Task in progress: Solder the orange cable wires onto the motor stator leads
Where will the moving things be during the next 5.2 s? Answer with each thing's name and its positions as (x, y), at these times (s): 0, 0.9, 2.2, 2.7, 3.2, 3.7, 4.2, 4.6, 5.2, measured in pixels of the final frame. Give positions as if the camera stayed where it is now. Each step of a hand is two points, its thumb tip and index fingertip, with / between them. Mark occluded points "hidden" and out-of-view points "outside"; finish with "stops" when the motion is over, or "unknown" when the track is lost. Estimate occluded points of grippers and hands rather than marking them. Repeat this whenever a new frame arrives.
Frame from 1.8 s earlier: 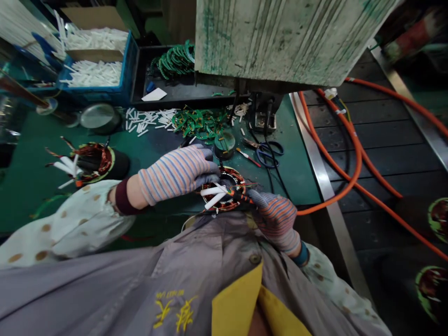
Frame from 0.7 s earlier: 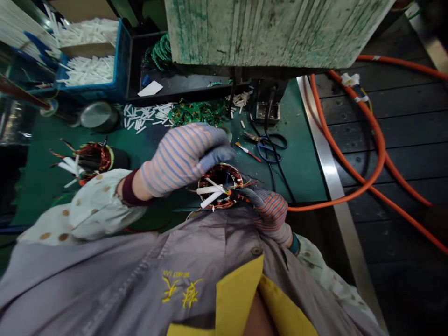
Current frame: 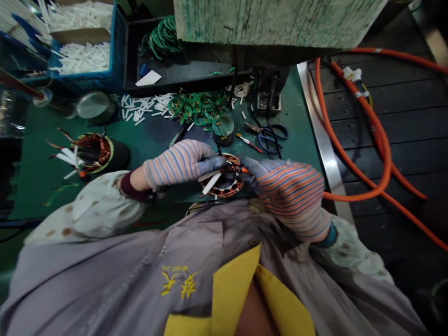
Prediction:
copper-wound motor stator with orange cable: (223, 177) (218, 177) (225, 176) (220, 175) (220, 175) (220, 170) (220, 172) (217, 167) (218, 168)
black corded soldering iron: (273, 91) (273, 91) (273, 91) (273, 91) (273, 91) (273, 91) (284, 95) (241, 144) (242, 145)
small red-handled brush: (249, 143) (249, 143) (247, 141) (235, 141) (244, 138) stops
left hand: (231, 161)/(213, 174) (195, 107)/(199, 124) (230, 160)/(226, 156) (220, 122)/(218, 119) (230, 143)/(230, 140) (223, 149)/(222, 150) (239, 140)/(220, 144) (224, 132)/(217, 136) (225, 133)/(221, 139)
right hand: (250, 172)/(242, 163) (216, 144)/(219, 148) (251, 144)/(245, 141) (233, 147)/(230, 144) (246, 174)/(241, 163) (253, 142)/(240, 138) (275, 89)/(268, 90) (234, 145)/(228, 136) (236, 143)/(227, 132)

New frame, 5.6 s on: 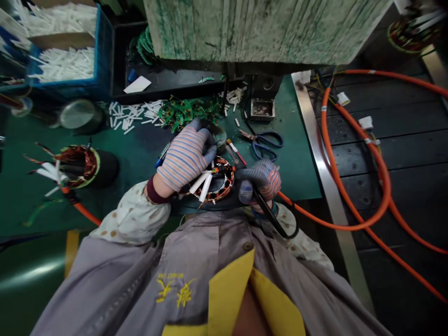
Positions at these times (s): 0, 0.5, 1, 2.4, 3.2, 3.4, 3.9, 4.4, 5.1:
black corded soldering iron: (249, 183) (245, 184) hidden (246, 168) (243, 183) (243, 183) (247, 179) (245, 177) (244, 174)

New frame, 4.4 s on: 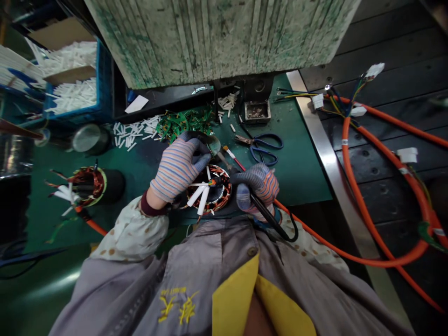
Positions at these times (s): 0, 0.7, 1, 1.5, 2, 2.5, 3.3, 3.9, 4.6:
right hand: (238, 182)/(228, 181) (226, 176)/(222, 172) (227, 188)/(222, 183) (227, 185)/(223, 183) (227, 184)/(222, 180) (233, 183)/(224, 182) stops

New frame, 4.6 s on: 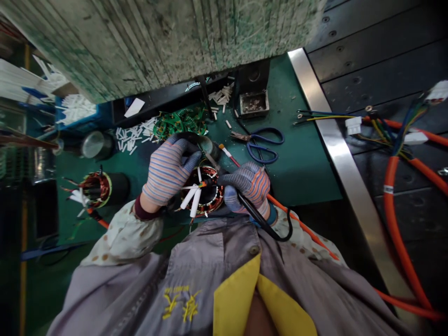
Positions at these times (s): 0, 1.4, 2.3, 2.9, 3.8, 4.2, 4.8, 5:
black corded soldering iron: (231, 185) (231, 186) (232, 186) (235, 185) (270, 91) (269, 82) (253, 98) (253, 98)
left hand: (197, 152)/(194, 155) (194, 158)/(193, 159) (194, 156)/(191, 155) (195, 155)/(193, 157) (191, 147)/(192, 144) (191, 146)/(196, 133) (160, 154)/(158, 139) (169, 166)/(167, 159)
right hand: (224, 184)/(214, 183) (222, 188)/(215, 188) (225, 186)/(215, 185) (227, 184)/(217, 184) (266, 77)/(264, 71) (265, 79)/(259, 95) (201, 160)/(206, 157) (214, 173)/(212, 160)

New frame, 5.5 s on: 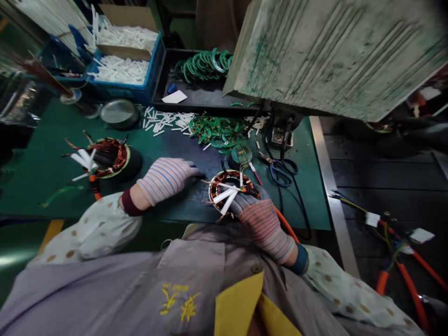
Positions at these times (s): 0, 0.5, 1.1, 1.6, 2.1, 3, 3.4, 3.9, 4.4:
copper-wound motor stator with orange cable: (232, 193) (303, 203) (437, 174) outside hidden hidden hidden hidden hidden
copper-wound motor stator with orange cable: (111, 158) (111, 158) (111, 158) (111, 158) (111, 158) (201, 203) stops
left hand: (192, 176)/(201, 175) (206, 137)/(196, 144) (211, 141)/(201, 145) (176, 141)/(176, 141) (153, 187)/(154, 180) unknown
right hand: (230, 207)/(217, 202) (278, 207)/(288, 209) (390, 165)/(392, 177) (315, 173)/(311, 171) (263, 195)/(256, 195) (223, 209)/(228, 208) (214, 191)/(211, 191) (217, 200)/(211, 197) (201, 194)/(204, 194)

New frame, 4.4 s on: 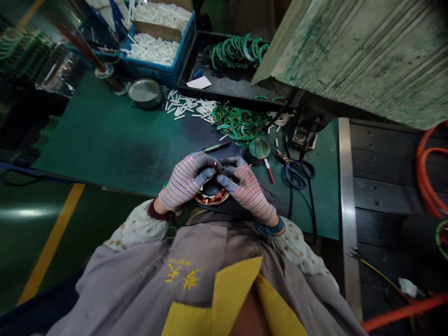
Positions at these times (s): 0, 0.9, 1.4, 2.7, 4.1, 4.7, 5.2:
copper-wound motor stator with orange cable: (212, 187) (206, 176) (206, 175) (206, 177) (205, 174) (208, 184) (211, 183)
small white card: (199, 82) (200, 78) (192, 56) (230, 89) stops
left hand: (218, 168)/(217, 168) (197, 86)/(193, 83) (188, 60)/(190, 52) (198, 75)/(192, 75) (199, 59)/(201, 62) (193, 16)/(197, 39) (179, 58)/(171, 84)
right hand: (214, 177)/(216, 179) (216, 186)/(213, 187) (218, 189)/(214, 187) (215, 191)/(213, 187) (218, 185)/(215, 188) (219, 183)/(215, 183) (219, 181)/(220, 181)

